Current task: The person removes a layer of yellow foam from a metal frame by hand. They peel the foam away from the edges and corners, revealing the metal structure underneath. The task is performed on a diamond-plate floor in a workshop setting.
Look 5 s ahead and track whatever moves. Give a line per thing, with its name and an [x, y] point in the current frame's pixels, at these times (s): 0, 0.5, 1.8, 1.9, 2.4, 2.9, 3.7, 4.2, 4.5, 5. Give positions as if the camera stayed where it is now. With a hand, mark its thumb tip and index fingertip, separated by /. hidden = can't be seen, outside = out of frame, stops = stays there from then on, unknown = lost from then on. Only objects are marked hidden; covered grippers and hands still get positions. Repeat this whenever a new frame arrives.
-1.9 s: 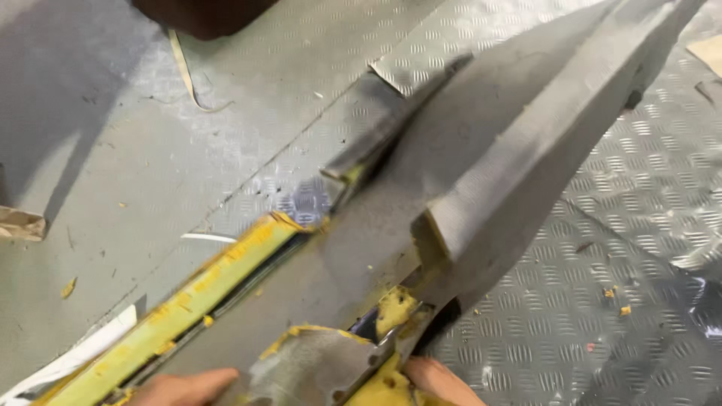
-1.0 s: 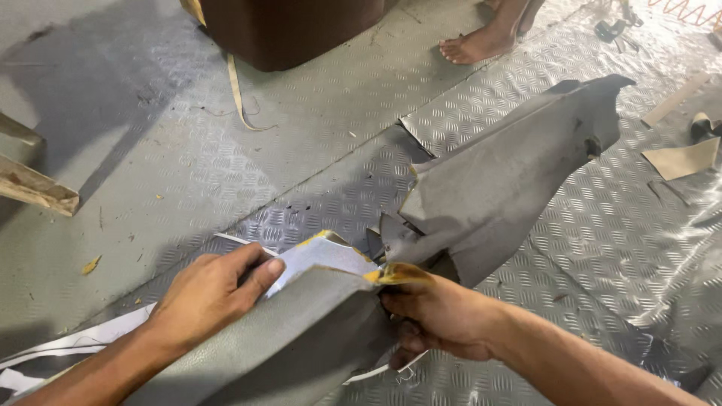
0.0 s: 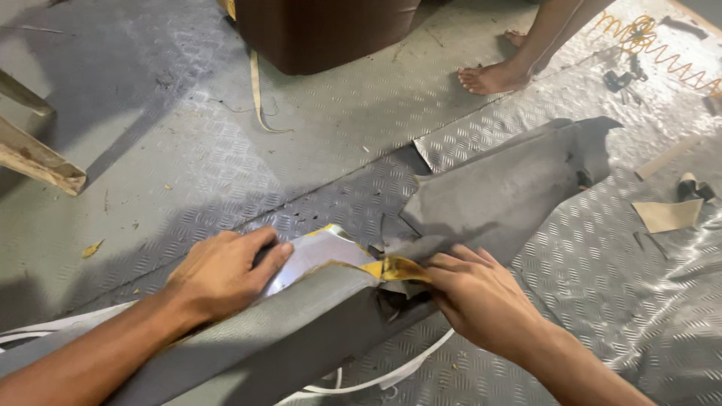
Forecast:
long metal frame: [350, 265] [343, 254] [346, 247] [347, 249] [351, 247] [353, 245] [356, 250] [390, 284] [392, 283] [395, 281]
grey cover with yellow foam backing: [384, 276] [378, 275] [383, 269] [381, 271] [380, 271] [377, 267] [381, 275] [371, 295] [387, 273] [384, 265]
left hand: [288, 249]/[269, 258] [291, 226]/[274, 240] [291, 224]/[277, 235] [291, 223]/[276, 235] [297, 227]/[281, 237] [296, 228]/[280, 240] [298, 232]/[281, 240] [417, 254]/[400, 203] [433, 258]/[425, 236] [388, 278]/[386, 246]
right hand: [430, 293]/[424, 282] [393, 297]/[387, 292] [447, 287]/[441, 269] [454, 263]/[434, 253] [443, 246]/[419, 232] [456, 237]/[421, 225] [451, 226]/[405, 238] [418, 248]/[406, 238] [421, 251]/[406, 242] [428, 257]/[415, 240]

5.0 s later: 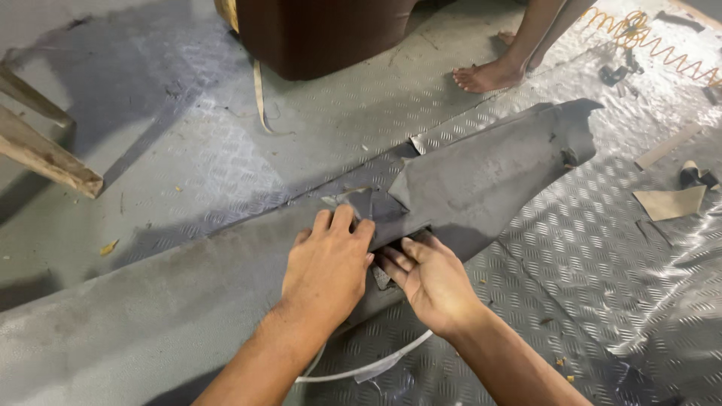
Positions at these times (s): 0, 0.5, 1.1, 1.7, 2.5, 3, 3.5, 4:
long metal frame: [378, 265] [382, 271] [380, 268] [384, 271] [385, 263] [385, 260] [388, 262] [392, 258]
left hand: [369, 261]/[366, 231] [377, 255]/[366, 233] [370, 244]/[368, 234] [382, 261]/[380, 223] [375, 257]/[380, 233] [376, 255]/[378, 234] [376, 250]/[379, 230] [376, 253]/[376, 235]
right hand: [409, 240]/[397, 226] [415, 241]/[405, 244] [414, 250]/[404, 260] [407, 232]/[404, 252] [453, 273]/[452, 258] [449, 266]/[449, 251] [441, 263]/[450, 248] [419, 254]/[425, 248]

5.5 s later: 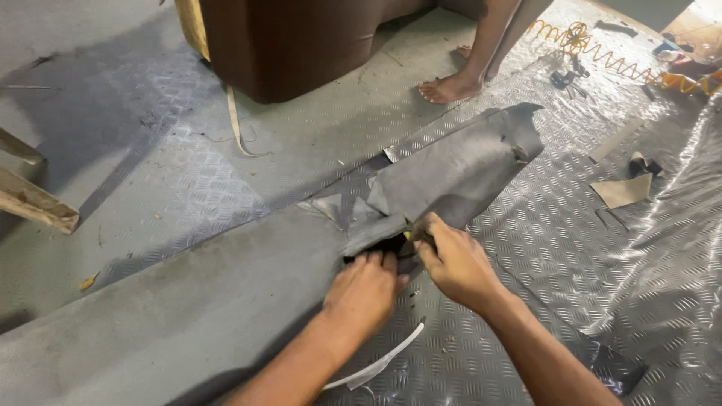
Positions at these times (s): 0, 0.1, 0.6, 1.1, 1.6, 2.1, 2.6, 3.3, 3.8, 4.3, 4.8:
long metal frame: [375, 246] [378, 255] [373, 253] [371, 255] [372, 249] [372, 248] [370, 249] [379, 255] [364, 251] [347, 246] [330, 242]
grey cover with yellow foam backing: [355, 242] [358, 248] [355, 244] [356, 241] [355, 239] [355, 240] [353, 239] [359, 229] [354, 237] [348, 241] [353, 259]
left hand: [405, 284]/[394, 269] [406, 284]/[387, 277] [392, 285]/[400, 268] [393, 306]/[404, 284] [367, 291]/[374, 266] [363, 305]/[377, 278] [366, 309]/[381, 281] [352, 267]/[361, 259] [344, 223]/[347, 213] [343, 215]/[348, 206] [357, 248]/[348, 218]
right hand: [420, 248]/[421, 239] [421, 246]/[421, 238] [425, 242]/[426, 233] [422, 243]/[426, 231] [415, 276]/[397, 249] [410, 291]/[406, 272] [406, 276]/[399, 263] [388, 302]/[396, 270] [336, 267]/[353, 276] [344, 279]/[358, 267] [356, 302]/[363, 290]

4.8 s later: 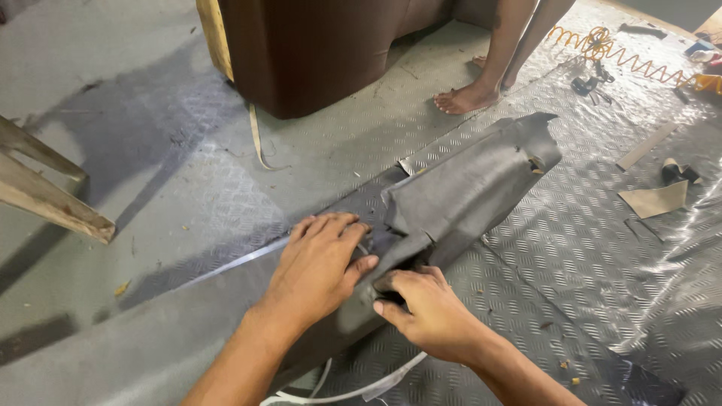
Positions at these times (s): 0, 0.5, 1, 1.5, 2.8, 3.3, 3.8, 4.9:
long metal frame: [350, 254] [355, 263] [361, 259] [358, 264] [369, 254] [362, 258] [363, 256] [365, 267]
grey cover with yellow foam backing: [372, 271] [416, 290] [421, 303] [424, 310] [439, 298] [442, 295] [446, 293] [453, 303]
left hand: [375, 260]/[367, 231] [403, 340]/[399, 322] [398, 348]/[395, 329] [415, 352]/[401, 330] [432, 327]/[410, 283] [424, 339]/[422, 301] [438, 353]/[424, 302] [420, 326]/[425, 301]
right hand: [376, 313]/[384, 301] [459, 236]/[432, 182] [492, 252]/[465, 228] [466, 281]/[451, 250] [494, 243]/[490, 239] [489, 242]/[480, 237] [488, 243]/[480, 232] [490, 253]/[484, 245]

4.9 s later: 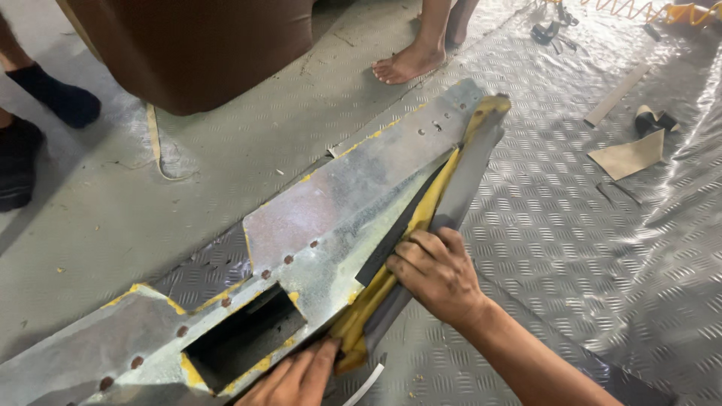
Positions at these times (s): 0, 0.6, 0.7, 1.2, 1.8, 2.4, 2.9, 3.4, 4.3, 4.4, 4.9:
long metal frame: [231, 307] [230, 285] [231, 286] [212, 289] [229, 299] [307, 272] [301, 253] [304, 254] [309, 250] [306, 242] [324, 233]
grey cover with yellow foam backing: [355, 336] [348, 306] [352, 301] [343, 297] [364, 289] [373, 300] [377, 270] [376, 270] [365, 266] [362, 257] [367, 246]
left hand: [319, 367]/[325, 333] [338, 378]/[314, 308] [333, 371]/[310, 309] [317, 362]/[296, 312] [319, 351]/[302, 337] [373, 148]/[347, 169] [358, 126]/[334, 152] [358, 125]/[336, 150] [359, 127]/[337, 152] [359, 129]/[337, 154] [361, 140]/[338, 166]
right hand: [399, 266]/[390, 256] [439, 216]/[414, 183] [439, 213]/[415, 179] [426, 191]/[423, 185] [440, 198]/[428, 194] [443, 228]/[426, 209] [434, 220]/[413, 198] [443, 241]/[417, 205] [451, 213]/[429, 182] [451, 217]/[434, 184] [435, 99]/[490, 72]

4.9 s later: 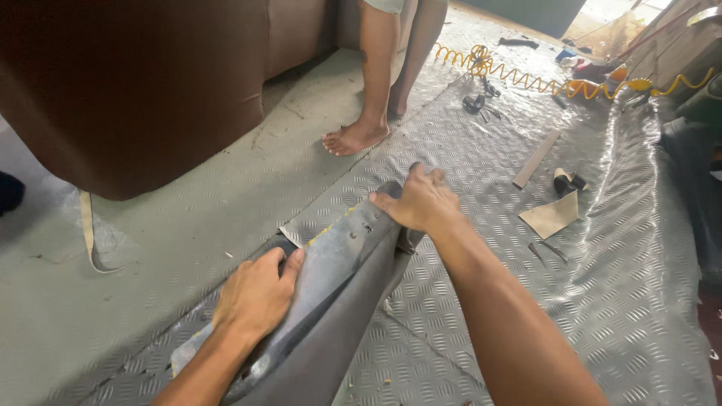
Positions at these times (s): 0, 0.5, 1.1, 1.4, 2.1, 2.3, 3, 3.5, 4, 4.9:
long metal frame: [265, 350] [280, 343] [284, 330] [294, 318] [304, 279] [314, 272] [313, 251] [311, 251] [313, 254] [317, 234]
grey cover with yellow foam backing: [316, 350] [337, 360] [318, 353] [323, 343] [304, 341] [307, 338] [301, 342] [299, 341] [302, 336] [280, 327]
right hand: [373, 201]/[422, 172] [414, 209]/[423, 203] [413, 199]/[410, 202] [415, 181]/[400, 190] [412, 191]/[400, 197] [414, 185]/[404, 194] [429, 209]/[416, 207] [408, 209]/[415, 192] [439, 193]/[429, 191] [381, 200]/[400, 192]

